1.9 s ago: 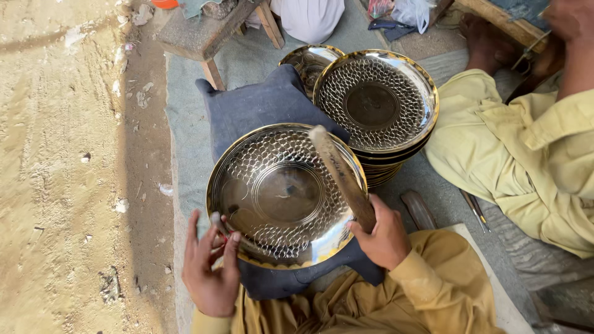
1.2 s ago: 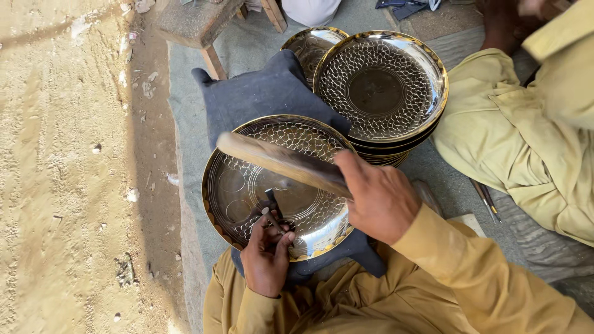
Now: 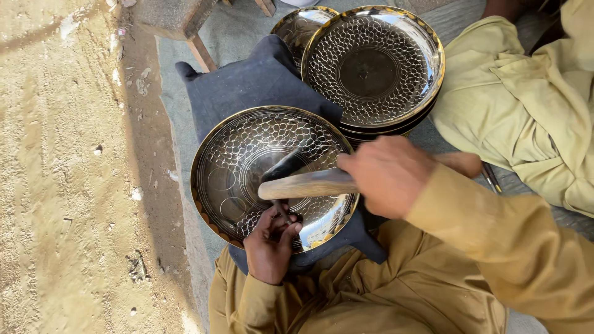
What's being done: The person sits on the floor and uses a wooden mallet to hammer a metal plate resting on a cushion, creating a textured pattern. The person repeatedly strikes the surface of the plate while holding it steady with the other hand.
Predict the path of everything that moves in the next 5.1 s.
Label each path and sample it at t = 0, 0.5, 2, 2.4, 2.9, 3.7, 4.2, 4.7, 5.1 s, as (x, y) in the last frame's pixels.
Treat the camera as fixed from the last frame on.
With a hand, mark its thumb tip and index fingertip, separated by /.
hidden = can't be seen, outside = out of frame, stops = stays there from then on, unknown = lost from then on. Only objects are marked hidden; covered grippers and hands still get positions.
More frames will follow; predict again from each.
wooden stick mallet: (357, 179) (379, 233) (295, 170) (358, 185) (380, 237) (385, 248) (385, 203) (392, 195) (394, 245)
small metal punch: (282, 212) (320, 224) (256, 227) (291, 208) (324, 220) (331, 226) (294, 204) (307, 203) (330, 219)
left hand: (298, 225)/(285, 205) (311, 238)/(325, 217) (288, 229)/(269, 222) (303, 224)/(294, 202) (312, 230)/(331, 212) (317, 236)/(336, 220) (309, 221)/(297, 200) (312, 221)/(307, 195) (322, 235)/(334, 212)
right hand: (372, 188)/(352, 171) (399, 264)/(400, 229) (291, 198)/(285, 186) (386, 199)/(361, 173) (397, 260)/(400, 232) (397, 273)/(402, 251) (398, 232)/(404, 197) (418, 217)/(397, 185) (408, 271)/(412, 239)

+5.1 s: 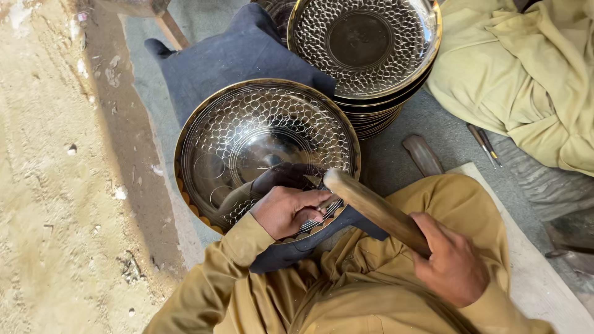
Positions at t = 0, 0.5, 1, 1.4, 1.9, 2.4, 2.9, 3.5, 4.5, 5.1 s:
wooden stick mallet: (394, 223) (398, 217) (391, 231) (388, 211) (358, 146) (391, 196) (400, 212) (384, 201) (391, 168) (388, 207)
small metal punch: (327, 202) (339, 209) (341, 215) (311, 198) (285, 185) (309, 194) (339, 198) (316, 192) (290, 187) (327, 192)
left hand: (320, 219)/(330, 194) (324, 222)/(343, 202) (310, 219)/(341, 209) (303, 209)/(317, 190) (300, 200)/(284, 180) (311, 204)/(314, 179) (320, 210)/(342, 192) (308, 202)/(325, 182) (298, 196)/(291, 181) (312, 200)/(334, 183)
right hand: (410, 247)/(411, 215) (399, 246)/(412, 225) (400, 251)/(403, 230) (401, 239)/(404, 215) (390, 172)/(381, 133) (412, 222)/(407, 183) (401, 238)/(410, 223) (409, 224)/(408, 202) (408, 187)/(392, 155) (397, 234)/(402, 215)

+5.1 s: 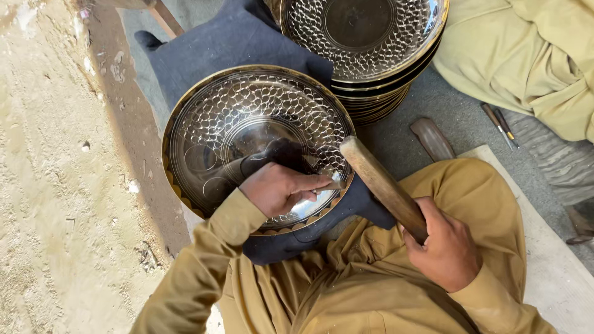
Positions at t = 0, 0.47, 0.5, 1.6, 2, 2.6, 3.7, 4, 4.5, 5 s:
wooden stick mallet: (395, 201) (387, 196) (390, 189) (377, 156) (393, 191) (398, 198) (404, 204) (402, 228) (407, 194) (393, 171)
small metal punch: (327, 186) (312, 181) (307, 184) (268, 185) (304, 175) (320, 176) (328, 197) (333, 206) (317, 191) (309, 186)
left hand: (311, 196)/(333, 177) (305, 194)/(317, 174) (301, 193)/(312, 171) (288, 187)/(279, 180) (303, 182)/(307, 163) (293, 188)/(318, 167) (320, 214)/(334, 189) (314, 217)/(343, 199) (306, 202)/(323, 179) (308, 201)/(309, 178)
right hand: (405, 230)/(410, 210) (401, 221)/(407, 193) (402, 215)/(409, 188) (368, 150)/(364, 137) (418, 214)/(415, 184) (408, 217)/(412, 194) (407, 232)/(418, 208) (410, 244)/(417, 219) (410, 219)/(417, 196) (409, 194)/(410, 168)

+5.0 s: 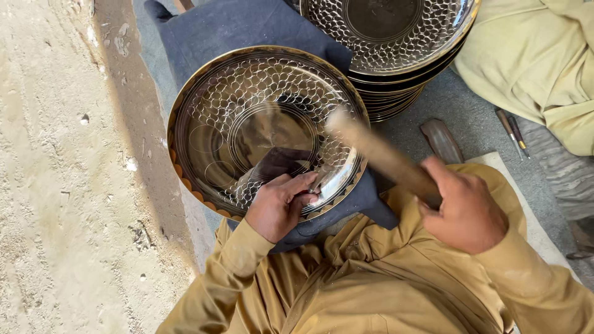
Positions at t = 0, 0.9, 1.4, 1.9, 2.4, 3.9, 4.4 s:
wooden stick mallet: (404, 174) (402, 183) (408, 206) (415, 201) (405, 208) (458, 201) (476, 232)
small metal punch: (316, 182) (328, 179) (340, 189) (344, 197) (339, 186) (248, 253) (239, 242)
left hand: (313, 197)/(316, 174) (325, 199)/(330, 172) (324, 203)/(341, 183) (327, 205)/(349, 189) (327, 197)/(341, 175) (254, 249)/(240, 230) (247, 237)/(237, 221)
right hand: (417, 199)/(421, 172) (411, 208)/(421, 180) (420, 239)/(427, 207) (412, 227)/(429, 210) (421, 240)/(427, 212) (473, 215)/(477, 188) (480, 225)/(477, 204)

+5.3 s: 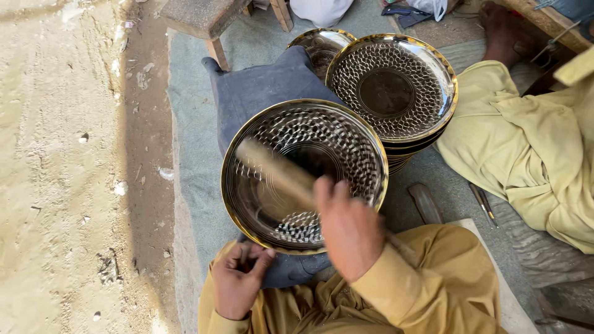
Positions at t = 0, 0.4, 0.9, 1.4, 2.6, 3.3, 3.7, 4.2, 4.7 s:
patterned metal plate with gold rim: (304, 176) (300, 179) (301, 182) (177, 193) (118, 242) (231, 246) (298, 206) (309, 168) (282, 175)
wooden stick mallet: (325, 199) (438, 217) (385, 278) hidden (388, 310) stops
small metal punch: (244, 255) (233, 254) (235, 227) outside hidden hidden (201, 297) (174, 307) (152, 315)
blue cloth cushion cover: (269, 93) (269, 93) (269, 93) (340, 194) (304, 183) (313, 151) (267, 102) (261, 92) (262, 94)
left hand: (269, 252)/(261, 255) (260, 252)/(236, 231) (247, 205)/(241, 234) (127, 249)/(136, 252) (236, 264)/(237, 270) (229, 279)/(230, 285) (223, 273)/(217, 261) (220, 279)/(215, 290) (171, 304)/(156, 308)
right hand: (333, 210)/(335, 197) (436, 213)/(436, 202) (415, 288)/(401, 261) (314, 310)/(303, 300) (365, 193)/(384, 170) (310, 51)/(328, 40) (375, 171)/(375, 177) (374, 126)/(381, 146) (319, 126)/(328, 109)

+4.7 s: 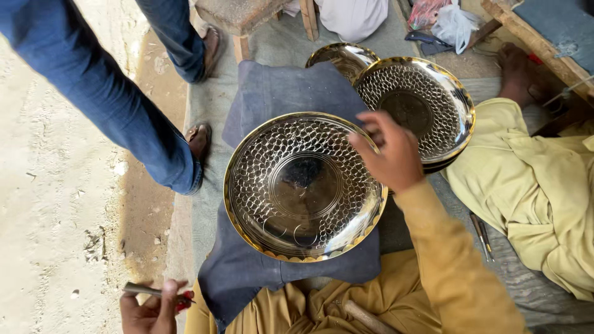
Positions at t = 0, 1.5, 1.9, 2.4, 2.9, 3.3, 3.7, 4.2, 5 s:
wooden stick mallet: (370, 320) (394, 252) (393, 214) (411, 203) (382, 254) (393, 243) (401, 248) (382, 224) (400, 197)
small metal punch: (148, 291) (337, 220) (305, 212) (288, 217) (336, 225) (343, 222) (347, 223) (322, 206) (282, 211)
left hand: (169, 284)/(152, 285) (317, 227)/(341, 214) (312, 222)/(307, 209) (308, 220)/(295, 206) (315, 229)/(340, 221) (327, 229)/(350, 213) (325, 224)/(350, 216) (303, 220)/(327, 201) (302, 216)/(290, 209)
right hand: (352, 136)/(362, 121) (402, 272)/(416, 245) (397, 225)/(386, 200) (387, 202)/(381, 187) (390, 273)/(398, 251) (380, 281)/(407, 257) (378, 272)/(391, 261) (401, 254)/(402, 229) (377, 198)/(375, 182)

